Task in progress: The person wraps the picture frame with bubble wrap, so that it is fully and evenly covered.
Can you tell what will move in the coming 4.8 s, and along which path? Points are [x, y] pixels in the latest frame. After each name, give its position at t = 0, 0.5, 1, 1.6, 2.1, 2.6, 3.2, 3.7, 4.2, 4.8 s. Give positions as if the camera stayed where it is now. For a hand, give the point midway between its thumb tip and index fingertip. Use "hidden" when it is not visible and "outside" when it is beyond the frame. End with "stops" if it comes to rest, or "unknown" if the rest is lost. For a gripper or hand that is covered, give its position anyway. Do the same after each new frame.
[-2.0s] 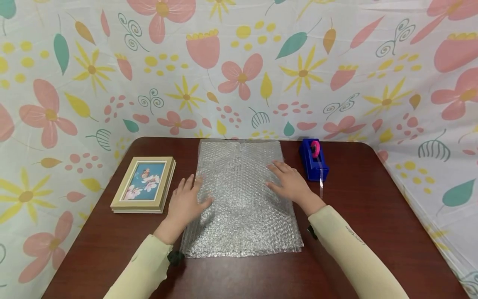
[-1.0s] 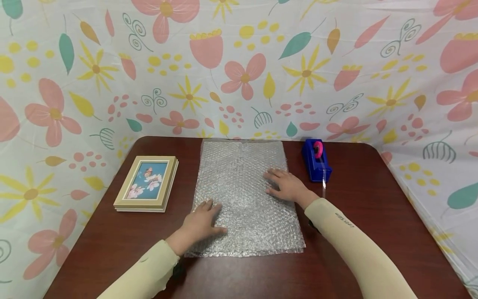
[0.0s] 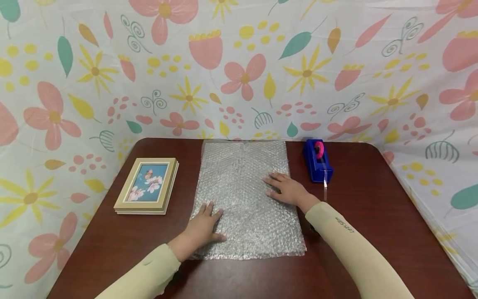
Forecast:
clear bubble wrap sheet: [246, 198] [245, 199] [246, 202] [244, 205] [241, 208] [237, 211] stops
left hand: [232, 224] [229, 226] [227, 228] [221, 229] [215, 227] [205, 223] [197, 222] [200, 222] stops
right hand: [274, 186] [274, 190] [280, 196] [282, 201] [280, 204] [277, 210] [276, 217] [280, 212] [281, 211] [280, 207]

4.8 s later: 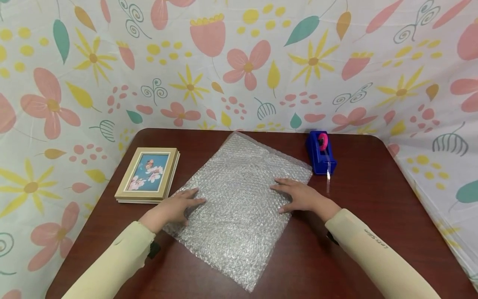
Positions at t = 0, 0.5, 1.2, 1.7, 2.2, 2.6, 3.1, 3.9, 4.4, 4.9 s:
left hand: [205, 214] [206, 214] [206, 212] [191, 184] [172, 179] [152, 178] [134, 178] [126, 184] stops
right hand: [282, 200] [282, 199] [282, 196] [262, 175] [239, 174] [221, 178] [201, 183] [186, 184] [177, 187] [173, 189]

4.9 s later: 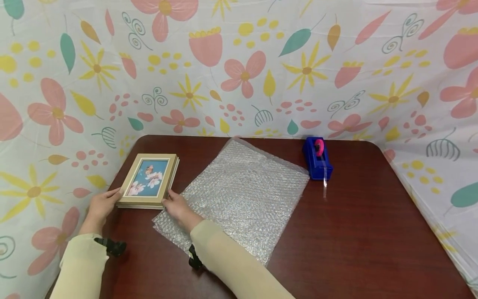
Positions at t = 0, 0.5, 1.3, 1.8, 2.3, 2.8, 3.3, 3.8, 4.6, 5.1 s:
wooden frame with blue floral picture: [148, 179] [148, 178] [148, 175] [151, 171] [158, 162] [169, 158] [180, 155] [197, 159] [220, 173] [226, 181]
left hand: [127, 190] [127, 190] [128, 187] [132, 184] [142, 176] [152, 176] [162, 175] [180, 178] [203, 191] [210, 198]
right hand: [172, 193] [173, 193] [175, 191] [180, 188] [190, 180] [203, 176] [214, 171] [232, 174] [254, 189] [259, 198]

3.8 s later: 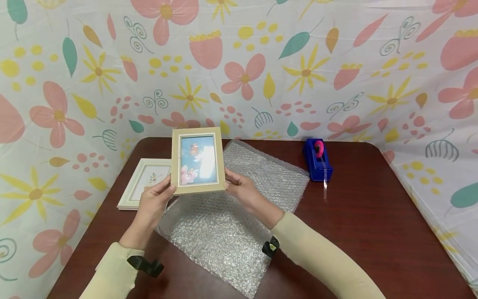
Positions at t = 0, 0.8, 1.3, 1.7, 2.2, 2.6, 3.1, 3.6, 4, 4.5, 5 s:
wooden frame with blue floral picture: [198, 160] [221, 174] [226, 182] [229, 187] [231, 188] [233, 191] [234, 195] stops
left hand: [180, 180] [204, 193] [210, 199] [214, 203] [217, 203] [219, 207] [220, 211] [220, 210] [220, 211] [222, 212] [225, 204]
right hand: [232, 176] [255, 191] [259, 199] [261, 202] [263, 203] [264, 206] [265, 210] stops

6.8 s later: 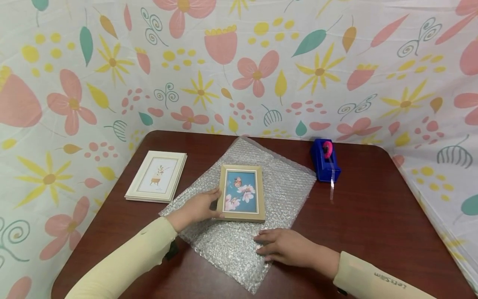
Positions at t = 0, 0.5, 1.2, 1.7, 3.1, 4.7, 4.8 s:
clear bubble wrap sheet: [240, 207] [241, 207] [241, 201] [241, 199] stops
left hand: [230, 203] [230, 204] [222, 200] [223, 193] [224, 193] [256, 210] [256, 209]
right hand: [267, 257] [268, 250] [264, 203] [262, 202] [258, 194] stops

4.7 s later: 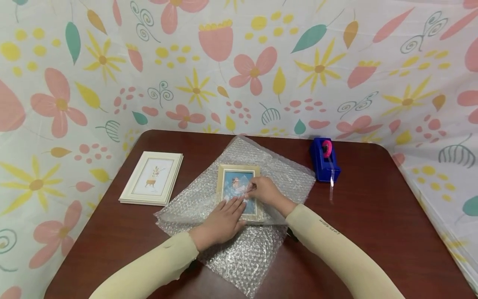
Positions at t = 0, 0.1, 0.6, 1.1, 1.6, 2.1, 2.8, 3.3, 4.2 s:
right hand: [255, 194] [255, 195] [259, 191] [259, 183] [275, 153] [274, 153] [260, 149] [247, 151] [249, 172]

